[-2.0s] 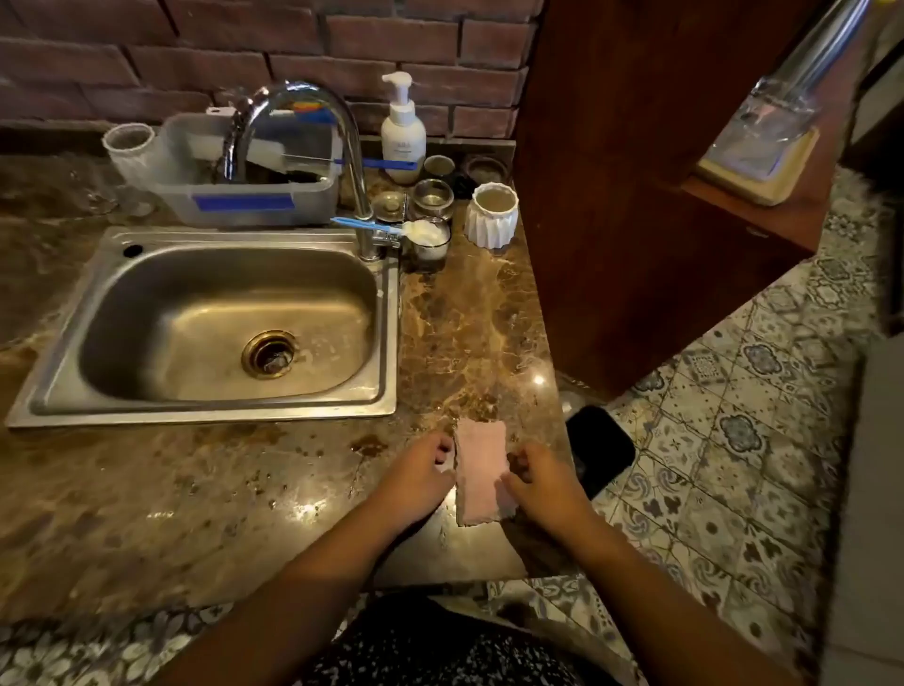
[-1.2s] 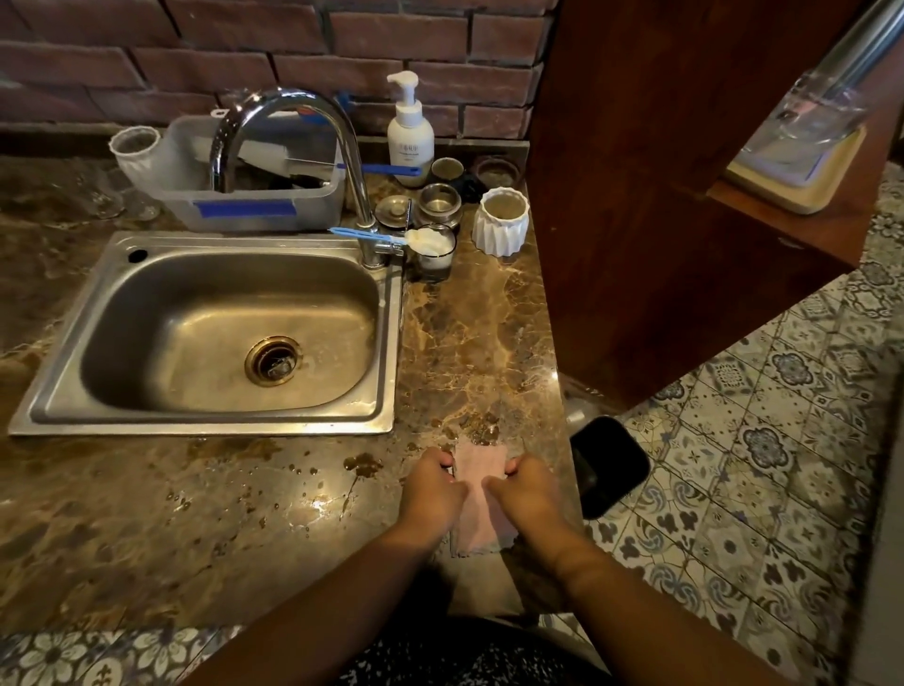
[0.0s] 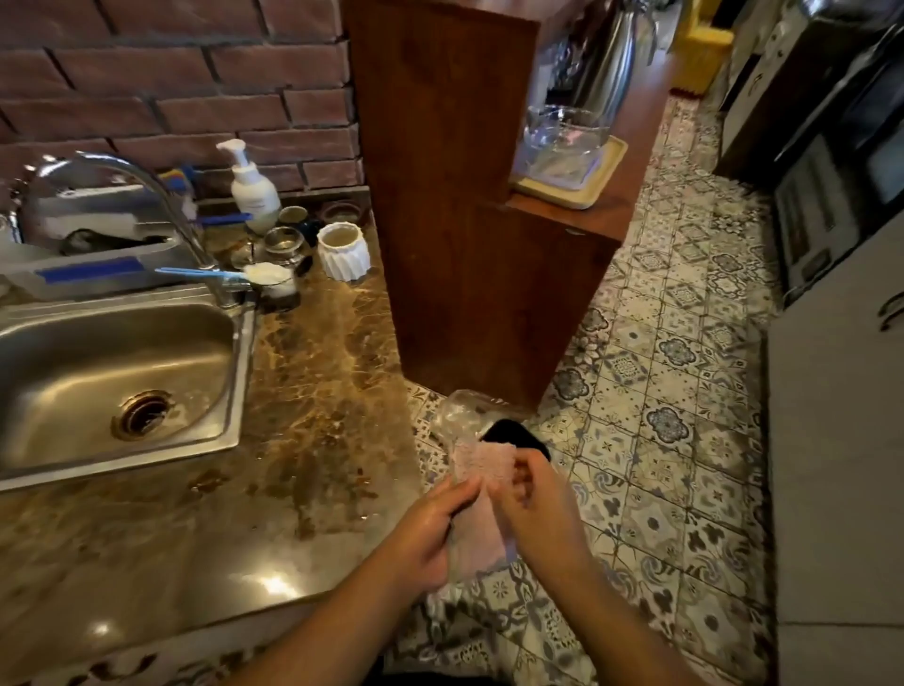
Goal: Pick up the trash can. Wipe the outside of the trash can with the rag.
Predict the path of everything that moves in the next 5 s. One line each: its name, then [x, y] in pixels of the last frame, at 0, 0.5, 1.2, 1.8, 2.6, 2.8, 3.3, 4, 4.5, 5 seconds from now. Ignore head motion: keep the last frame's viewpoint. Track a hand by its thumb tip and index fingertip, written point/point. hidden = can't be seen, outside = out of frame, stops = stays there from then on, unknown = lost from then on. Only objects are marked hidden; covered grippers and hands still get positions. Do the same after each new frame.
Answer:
pink rag: [480, 512] [645, 552] [613, 443] [566, 502] [571, 527] [570, 528] [568, 533] [574, 536] [563, 515] [533, 485]
black trash can: [516, 438] [516, 438] [516, 438] [516, 438] [514, 482] [513, 481] [507, 480] [518, 511] [517, 510] [524, 520]
left hand: [490, 486]/[507, 479] [643, 511]/[671, 511] [597, 420]/[630, 450] [564, 487]/[552, 467] [522, 498]/[516, 491] [517, 511]/[511, 504] [511, 499]/[505, 497] [521, 490]/[516, 491] [522, 482]/[517, 492] [524, 486]/[521, 499]
right hand: [492, 479]/[497, 455] [658, 538]/[643, 488] [611, 440]/[613, 419] [575, 476]/[543, 474] [584, 524]/[563, 505] [584, 522]/[567, 505] [589, 523]/[565, 512] [576, 538]/[558, 510] [559, 522]/[556, 498] [541, 495]/[535, 474]

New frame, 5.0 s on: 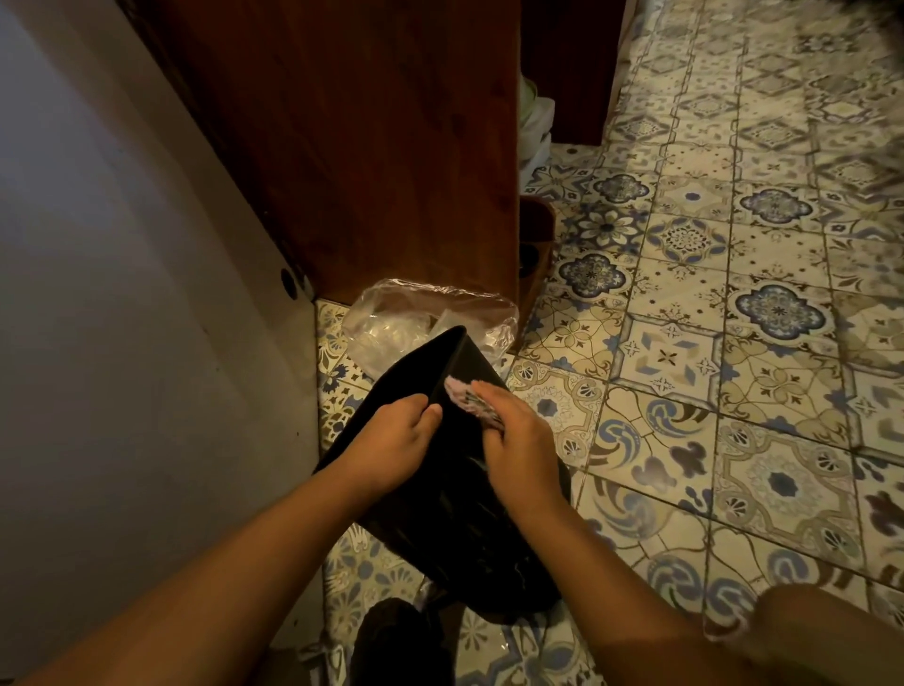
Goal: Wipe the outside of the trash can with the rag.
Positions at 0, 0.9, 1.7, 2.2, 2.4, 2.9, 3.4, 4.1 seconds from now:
pink rag: [473, 403] [453, 426] [530, 462] [561, 479] [572, 472] [493, 399] [417, 424] [531, 457]
black trash can: [449, 484] [449, 482] [458, 475] [463, 478] [466, 477] [453, 476] stops
left hand: [441, 403]/[432, 432] [419, 404]/[413, 434] [416, 393]/[413, 424] [419, 388]/[418, 422] [421, 386]/[424, 419] [414, 398]/[415, 427] [401, 402]/[412, 434] [407, 395]/[417, 416]
right hand: [493, 425]/[476, 379] [442, 457]/[456, 400] [537, 475]/[532, 440] [559, 488]/[552, 461] [571, 481]/[558, 457] [504, 415]/[496, 377] [423, 445]/[416, 401] [544, 471]/[532, 442]

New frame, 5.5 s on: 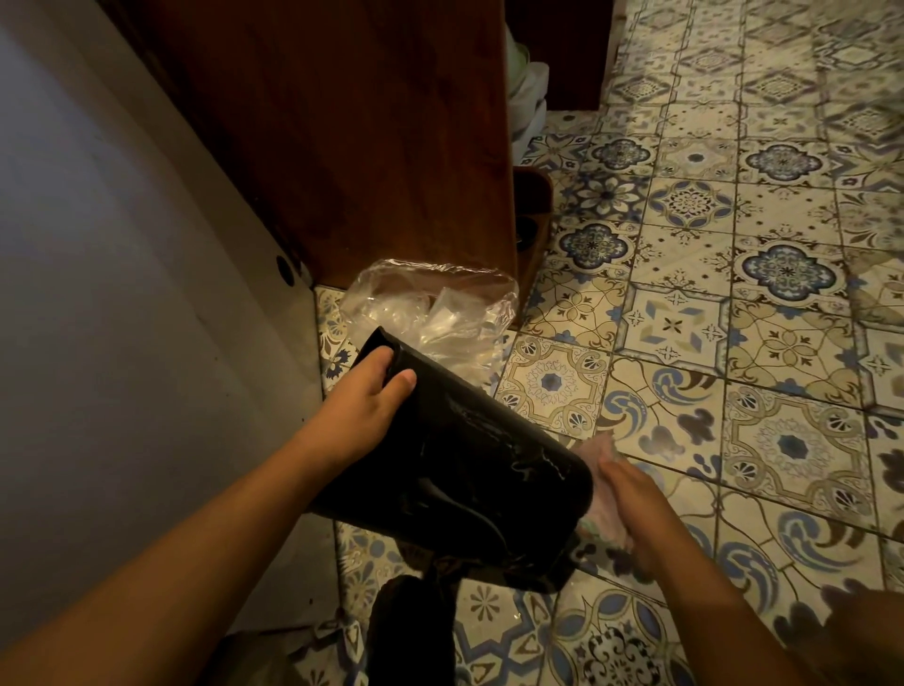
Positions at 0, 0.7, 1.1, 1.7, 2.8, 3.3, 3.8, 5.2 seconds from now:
pink rag: [602, 488] [430, 390] [414, 392] [537, 448] [576, 425] [414, 409] [412, 411] [578, 465]
black trash can: [452, 464] [434, 476] [432, 477] [437, 479] [444, 473] [434, 480] [435, 476] [444, 467]
left hand: [414, 369]/[416, 372] [418, 354]/[422, 387] [406, 354]/[404, 385] [392, 363]/[397, 387] [399, 365]/[402, 388] [402, 374]/[406, 404] [398, 368]/[400, 400] [388, 398]/[399, 398]
right hand: [593, 449]/[580, 463] [438, 405]/[432, 356] [426, 405]/[423, 359] [550, 459]/[540, 428] [582, 441]/[580, 411] [427, 425]/[426, 378] [414, 434]/[416, 387] [570, 470]/[572, 455]

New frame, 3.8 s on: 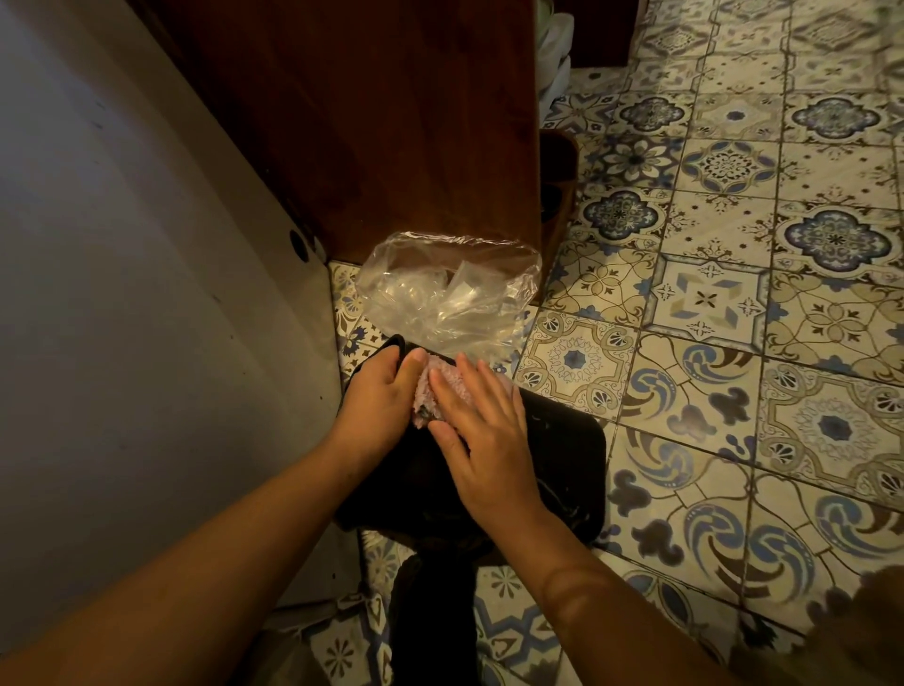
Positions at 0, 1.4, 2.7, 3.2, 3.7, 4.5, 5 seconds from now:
pink rag: [434, 392] [606, 447] [456, 402] [558, 419] [600, 441] [559, 383] [418, 399]
black trash can: [459, 460] [469, 451] [445, 451] [450, 442] [465, 448] [463, 476] [450, 485]
left hand: [419, 347]/[422, 380] [409, 378]/[420, 378] [390, 347]/[396, 354] [389, 342]/[392, 346] [413, 337]/[422, 360] [421, 343]/[429, 363] [407, 321]/[435, 375]
right hand: [437, 416]/[438, 367] [599, 453]/[599, 436] [460, 419]/[450, 372] [565, 430]/[552, 396] [587, 438]/[583, 423] [568, 394]/[556, 357] [415, 418]/[415, 354]

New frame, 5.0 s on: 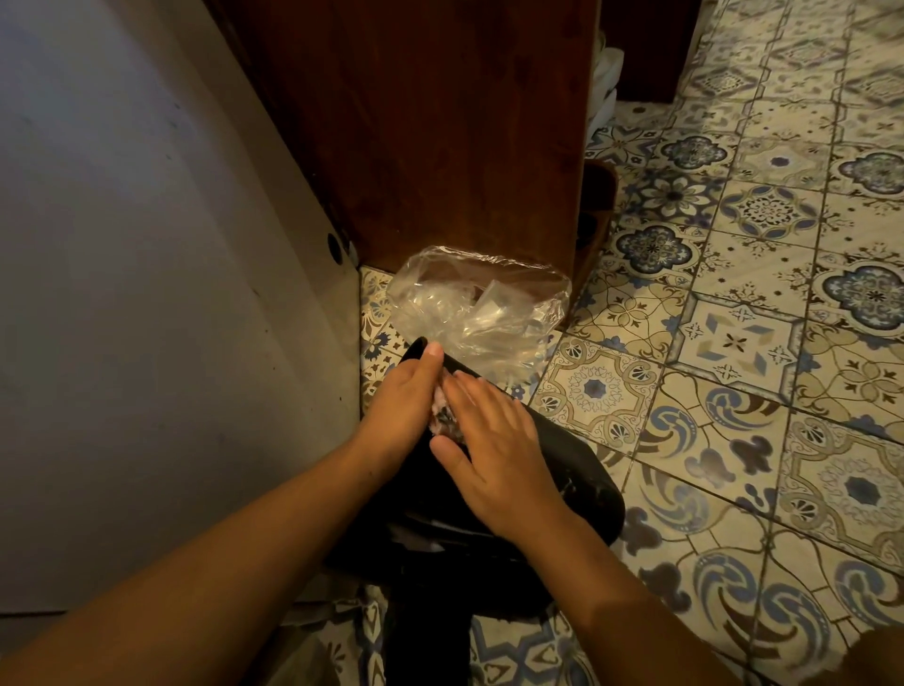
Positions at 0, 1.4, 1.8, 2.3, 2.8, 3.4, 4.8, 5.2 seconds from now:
pink rag: [444, 413] [618, 516] [628, 523] [485, 392] [476, 406] [584, 446] [616, 447] [484, 397]
black trash can: [466, 502] [477, 489] [480, 506] [479, 514] [475, 518] [477, 505] [496, 516] [489, 518]
left hand: [441, 337]/[461, 392] [450, 375]/[461, 385] [454, 374]/[462, 389] [456, 368]/[476, 401] [469, 364]/[459, 402] [453, 369]/[454, 393] [475, 410]/[476, 428] [471, 380]/[505, 395]
right hand: [440, 432]/[445, 368] [628, 459]/[602, 463] [638, 465]/[608, 478] [482, 411]/[490, 352] [478, 414]/[481, 370] [593, 456]/[590, 429] [615, 448]/[617, 425] [486, 420]/[497, 368]

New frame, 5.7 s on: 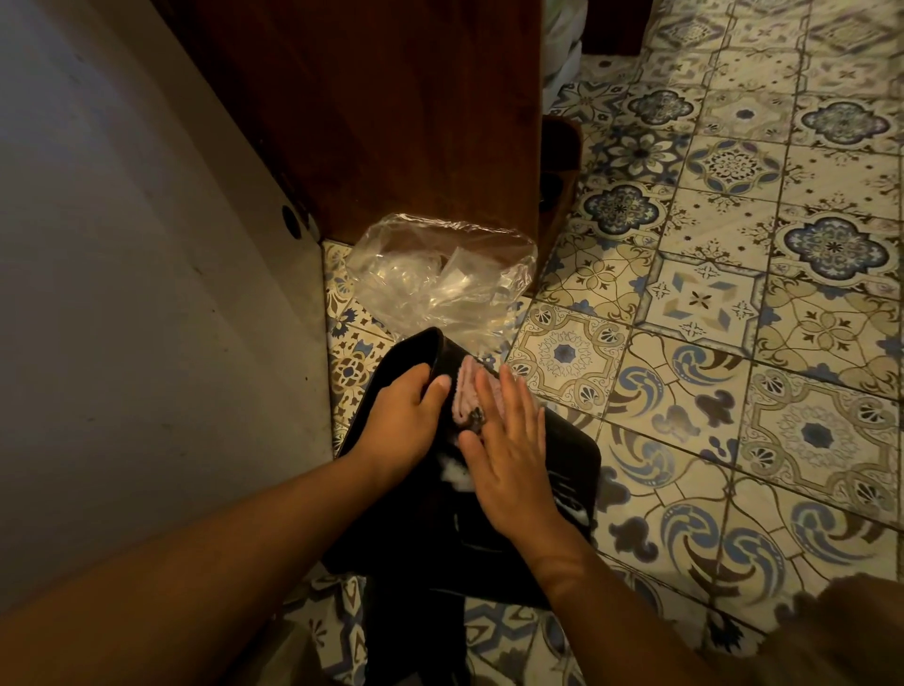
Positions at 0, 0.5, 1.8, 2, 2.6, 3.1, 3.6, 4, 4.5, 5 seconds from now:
pink rag: [473, 396] [581, 447] [607, 417] [510, 361] [435, 383] [555, 433] [588, 462] [587, 459] [591, 377] [440, 359]
black trash can: [459, 488] [462, 483] [463, 475] [458, 473] [451, 467] [447, 457] [451, 449] [451, 446] [459, 442] [444, 454]
left hand: [444, 371]/[444, 397] [463, 374]/[463, 397] [419, 390]/[429, 375] [425, 393]/[440, 378] [424, 394]/[435, 380] [420, 382]/[437, 369] [412, 358]/[432, 379] [419, 382]/[430, 366] [417, 381]/[423, 363] [420, 391]/[420, 386]
right hand: [469, 424]/[484, 368] [560, 465]/[572, 435] [608, 417]/[596, 404] [511, 378]/[513, 334] [436, 411]/[438, 360] [543, 449]/[563, 420] [567, 466]/[575, 459] [576, 459]/[583, 452] [586, 376]/[577, 395] [447, 346]/[466, 303]

